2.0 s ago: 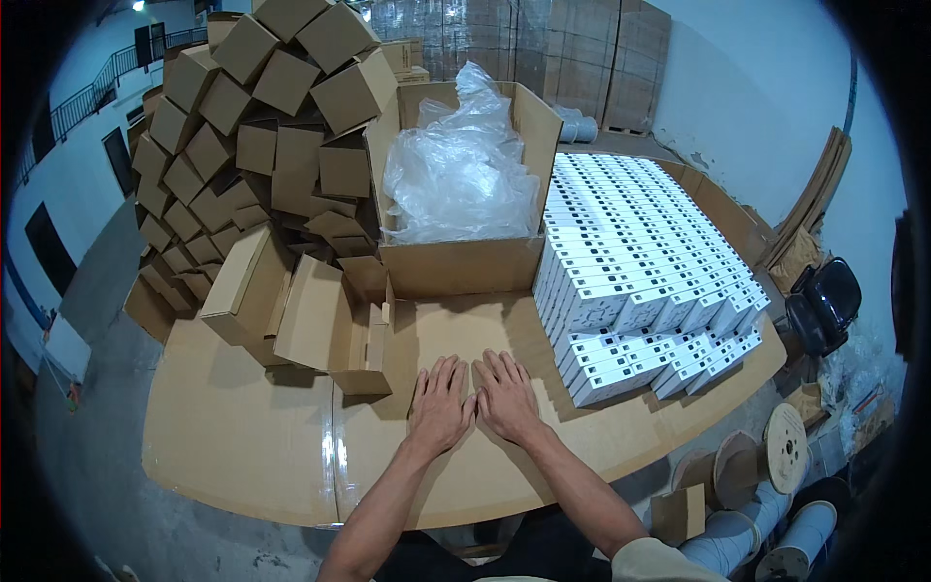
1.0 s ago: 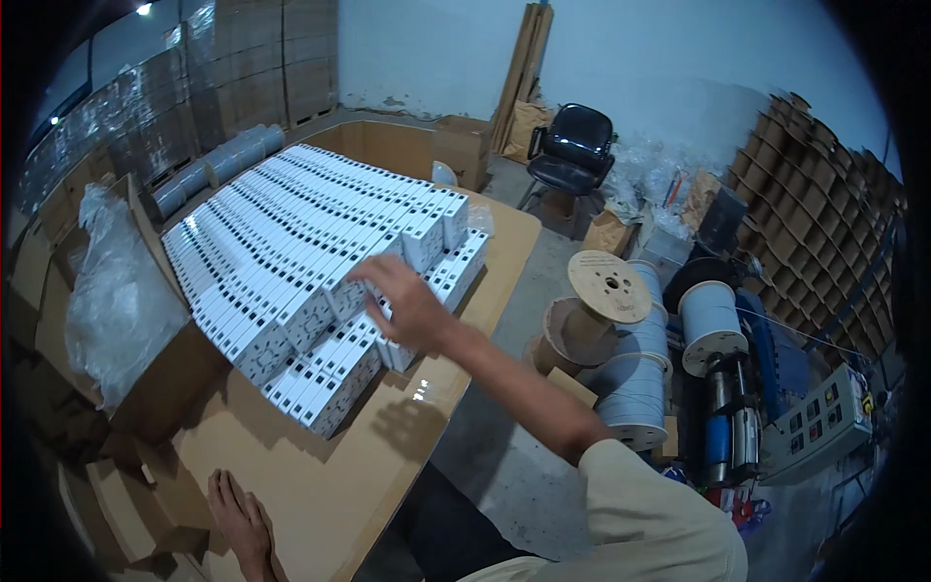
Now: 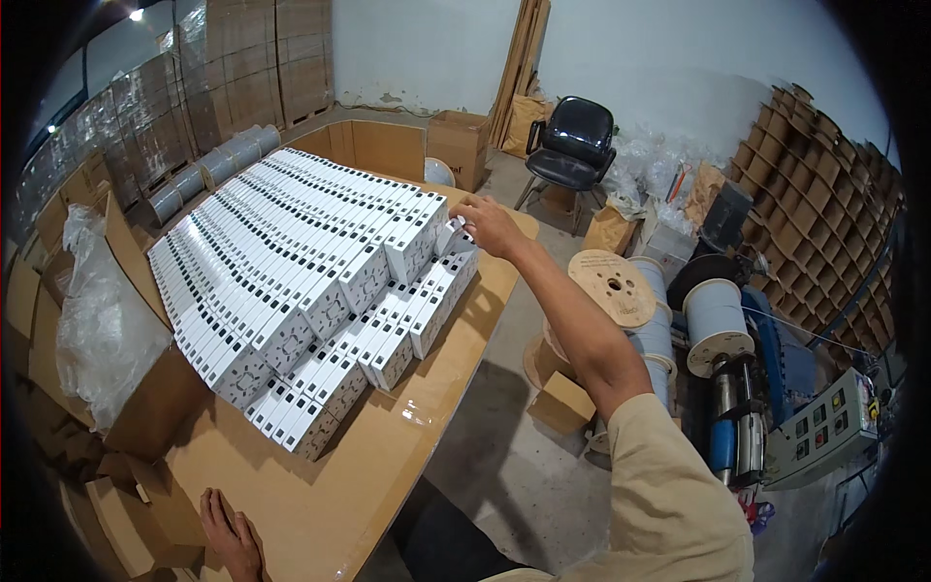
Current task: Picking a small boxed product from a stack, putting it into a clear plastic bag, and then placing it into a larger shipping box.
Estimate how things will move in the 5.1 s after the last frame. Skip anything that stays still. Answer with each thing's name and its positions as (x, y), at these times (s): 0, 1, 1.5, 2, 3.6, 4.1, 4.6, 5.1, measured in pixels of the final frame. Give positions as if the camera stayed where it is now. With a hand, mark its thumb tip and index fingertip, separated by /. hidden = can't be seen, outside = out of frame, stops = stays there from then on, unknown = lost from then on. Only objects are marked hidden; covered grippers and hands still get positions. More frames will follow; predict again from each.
small white product box: (454, 237) (210, 504) (204, 482) (213, 462) (196, 474) stops
clear plastic bag: hidden hidden hidden hidden hidden (82, 233) (34, 312) (250, 504)
left hand: (240, 512)/(214, 491) (199, 509)/(203, 492) (197, 494)/(198, 483) (215, 485)/(201, 472) (85, 281)/(74, 269) (79, 255)/(73, 244) unknown
right hand: (466, 231)/(452, 217) (222, 493)/(197, 487) (218, 484)/(206, 472) (234, 456)/(221, 436) (258, 482)/(245, 445) (256, 482)/(242, 444) (262, 477)/(248, 441) (260, 471)/(259, 483)

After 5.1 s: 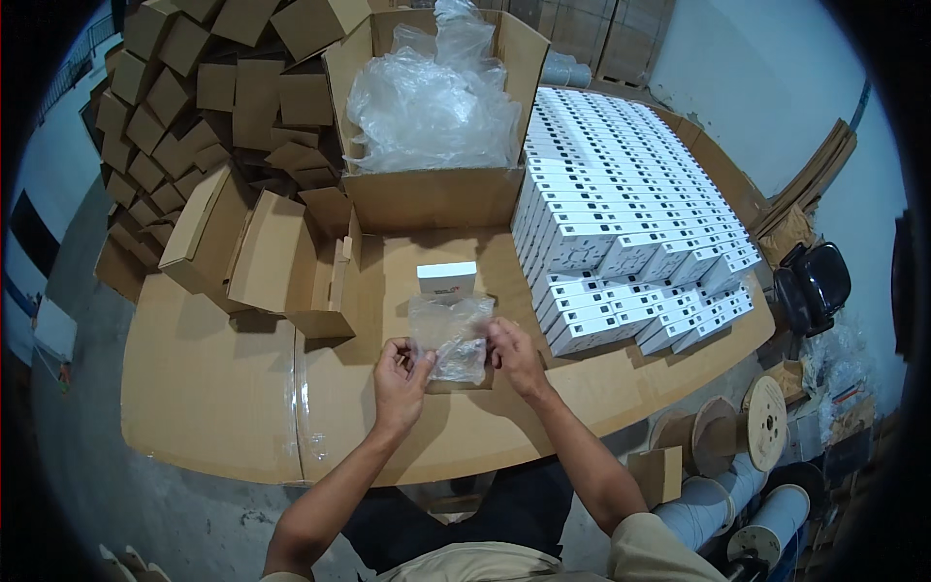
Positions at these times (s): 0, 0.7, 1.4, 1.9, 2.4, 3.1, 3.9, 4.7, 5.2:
clear plastic bag: (449, 339) (453, 343) (452, 356) (452, 362) (443, 356) (443, 366) (438, 360) (438, 356) (446, 358)
left hand: (427, 352)/(418, 343) (419, 347)/(415, 351) (412, 336)/(419, 342) (407, 339)/(416, 354) (390, 334)/(397, 339) (441, 357)/(430, 336) (436, 351)/(423, 338) (454, 367)/(422, 325) (449, 370)/(420, 324)
right hand: (495, 324)/(474, 331) (488, 324)/(482, 329) (490, 326)/(489, 329) (490, 321)/(483, 328) (474, 333)/(476, 341) (459, 336)/(459, 317) (458, 337)/(458, 331) (441, 354)/(427, 340) (456, 350)/(425, 307)

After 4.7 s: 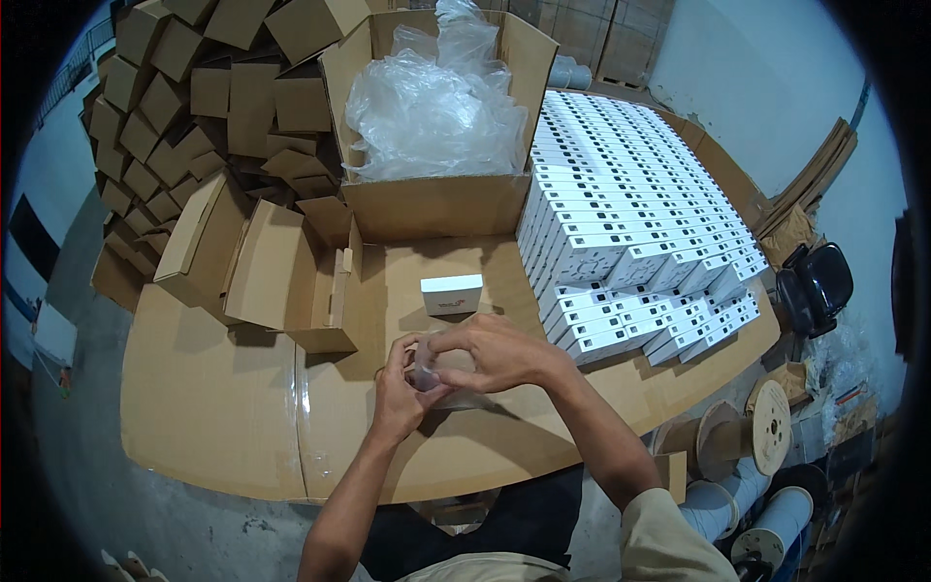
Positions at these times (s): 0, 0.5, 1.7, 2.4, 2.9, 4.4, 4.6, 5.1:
small white product box: (451, 294) (451, 294) (461, 274) (462, 309) (450, 332) stops
clear plastic bag: (441, 374) (449, 374) (445, 361) (446, 367) (449, 374) (444, 320) stops
left hand: (457, 384)/(424, 340) (453, 387)/(422, 340) (449, 383)/(415, 333) (449, 383)/(415, 334) (435, 355)/(428, 340) (432, 320)/(429, 298) (439, 334)/(436, 317) (424, 316)/(413, 323)
right hand: (445, 373)/(430, 358) (460, 368)/(427, 325) (483, 295)/(494, 272) (491, 311)/(499, 297) (474, 317)/(475, 304) (463, 324)/(462, 292) (463, 330)/(456, 317) (467, 312)/(471, 296)

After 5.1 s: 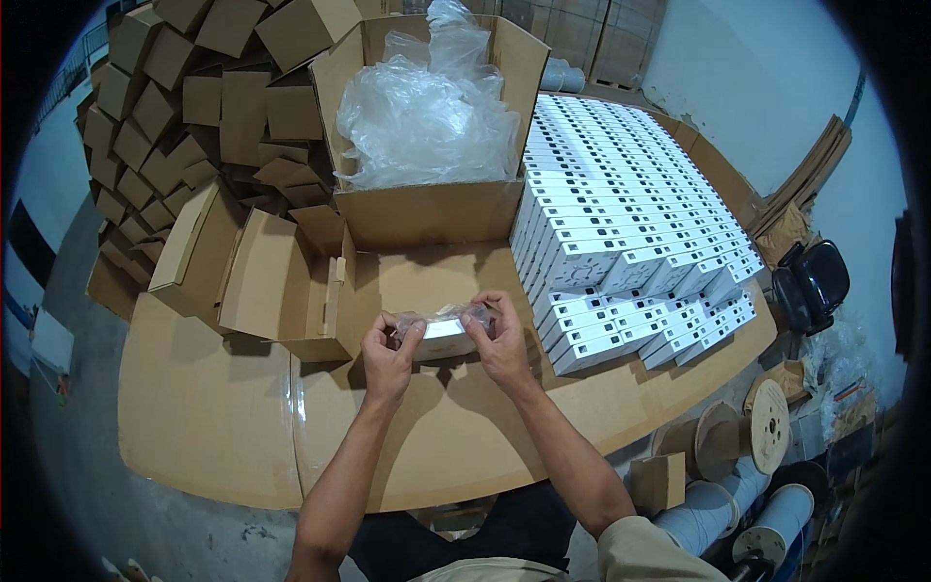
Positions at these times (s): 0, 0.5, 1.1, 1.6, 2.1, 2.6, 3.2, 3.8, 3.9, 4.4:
small white product box: (444, 336) (444, 336) (448, 336) (440, 333) (411, 251) (329, 222) (321, 231) stops
clear plastic bag: (442, 330) (441, 333) (446, 336) (439, 333) (409, 249) (327, 221) (319, 229) stops
left hand: (420, 322)/(410, 329) (422, 322)/(412, 323) (437, 344)/(432, 323) (436, 336)/(423, 310) (431, 414)/(401, 369) (433, 426)/(398, 380) (434, 425)/(397, 378) (433, 424)/(397, 378) (435, 424)/(399, 377) (425, 426)/(396, 375)
right hand: (464, 318)/(468, 301) (459, 339)/(455, 320) (459, 337)/(459, 319) (462, 334)/(457, 317) (445, 266)/(443, 249) (363, 224)/(357, 203) (347, 227)/(341, 218) (348, 238)/(348, 227) (350, 239)/(349, 220) (464, 243)/(473, 215)

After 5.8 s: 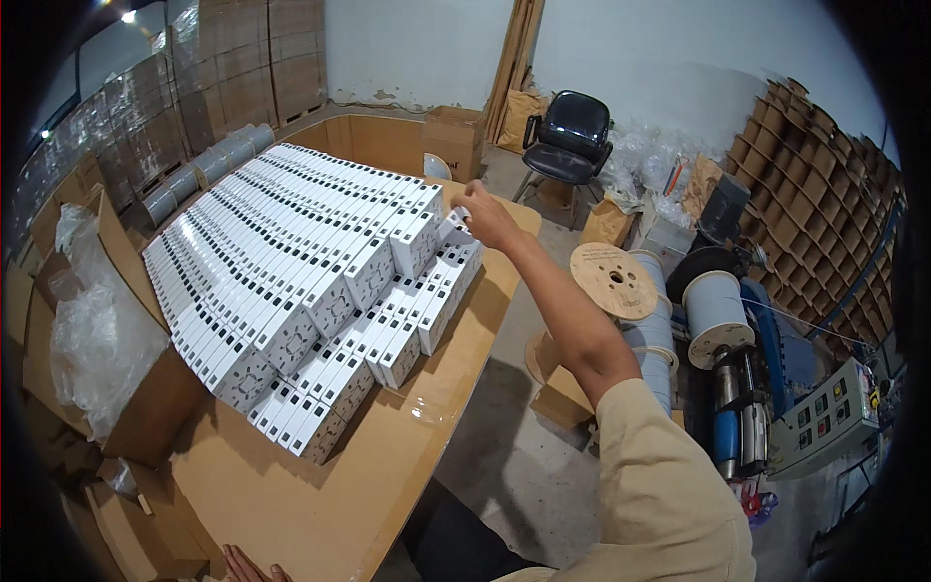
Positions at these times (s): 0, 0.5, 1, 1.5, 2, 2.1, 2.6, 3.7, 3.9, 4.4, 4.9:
small white product box: (455, 228) (434, 238) (225, 445) (204, 477) (210, 466) (209, 468) (210, 469) (197, 480) stops
clear plastic bag: hidden hidden hidden hidden hidden hidden hidden (57, 240) (57, 240) (78, 219) hidden
left hand: (276, 566)/(233, 549) (276, 565)/(235, 546) (238, 503)/(226, 490) (193, 495)/(199, 481) (218, 487)/(200, 475) (219, 489)/(200, 477) (222, 492)/(198, 477) (75, 341)/(68, 325) (71, 276)/(64, 258) (77, 228)/(74, 232) unknown
right hand: (466, 221)/(454, 204) (458, 241)/(447, 218) (258, 433)/(234, 414) (227, 472)/(207, 461) (238, 458)/(226, 439) (239, 459)/(227, 438) (243, 465)/(224, 437) (261, 470)/(243, 443) (258, 477)/(241, 449) (258, 481)/(244, 454) (261, 477)/(243, 445)

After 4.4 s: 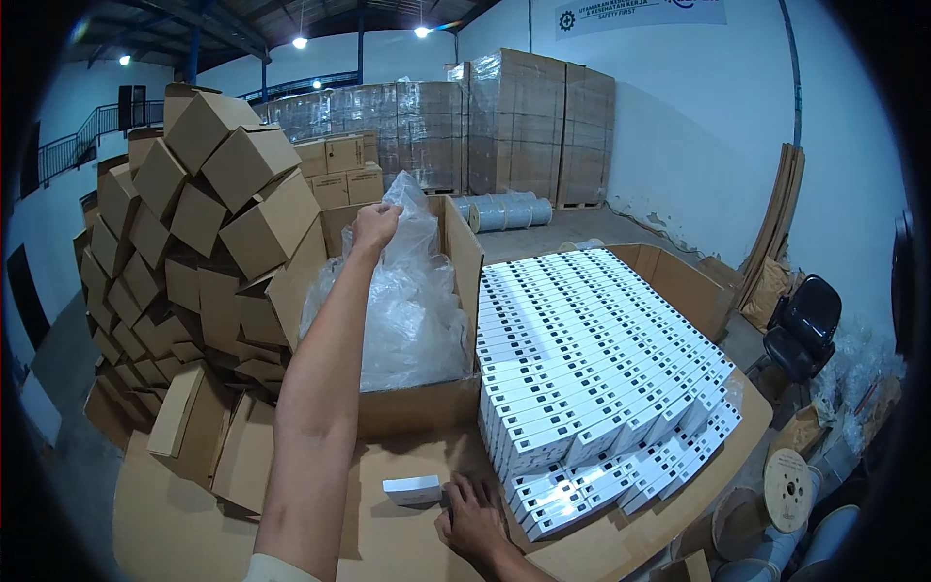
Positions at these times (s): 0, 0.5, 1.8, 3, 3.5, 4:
clear plastic bag: (406, 201) (386, 160) (424, 534) (435, 557) (420, 551) (416, 550)
left hand: (399, 206)/(387, 204) (352, 190)/(346, 183) (384, 555)/(383, 543) (401, 532)/(398, 543) (383, 522)/(384, 523) (380, 520)/(381, 517)
right hand: (443, 513)/(449, 487) (445, 510)/(451, 479) (448, 523)/(440, 521) (480, 495)/(464, 509) (448, 515)/(446, 524) (448, 518)/(449, 527)

